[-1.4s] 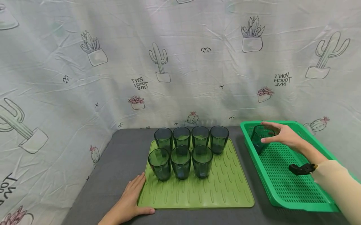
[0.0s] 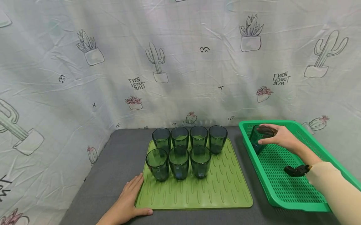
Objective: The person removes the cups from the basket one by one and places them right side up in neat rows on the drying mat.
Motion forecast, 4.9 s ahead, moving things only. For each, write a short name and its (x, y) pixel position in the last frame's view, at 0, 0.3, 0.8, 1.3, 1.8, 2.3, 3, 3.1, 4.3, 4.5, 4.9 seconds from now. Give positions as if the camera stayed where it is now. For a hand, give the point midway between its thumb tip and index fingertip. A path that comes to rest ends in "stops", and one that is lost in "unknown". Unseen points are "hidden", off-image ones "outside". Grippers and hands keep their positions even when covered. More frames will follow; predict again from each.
dark green glass cup: (259, 138) (260, 139) (261, 136) (265, 128) (264, 124) (259, 127) (240, 144) (235, 149) (222, 159) stops
right hand: (259, 134) (259, 134) (260, 132) (265, 123) (268, 117) (261, 121) (238, 139) (232, 145) (219, 155) stops

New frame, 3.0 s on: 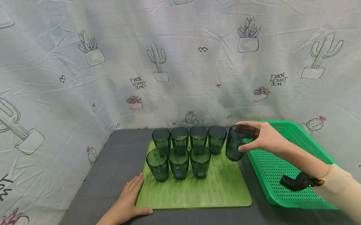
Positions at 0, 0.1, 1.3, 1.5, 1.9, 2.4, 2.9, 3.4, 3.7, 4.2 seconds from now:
dark green glass cup: (238, 142) (233, 147) (221, 157) (220, 157) (220, 157) (220, 158) (222, 158) (224, 158) (224, 158) hidden
right hand: (236, 138) (231, 143) (217, 153) (217, 154) (216, 153) (216, 153) (218, 151) (223, 153) (222, 153) unknown

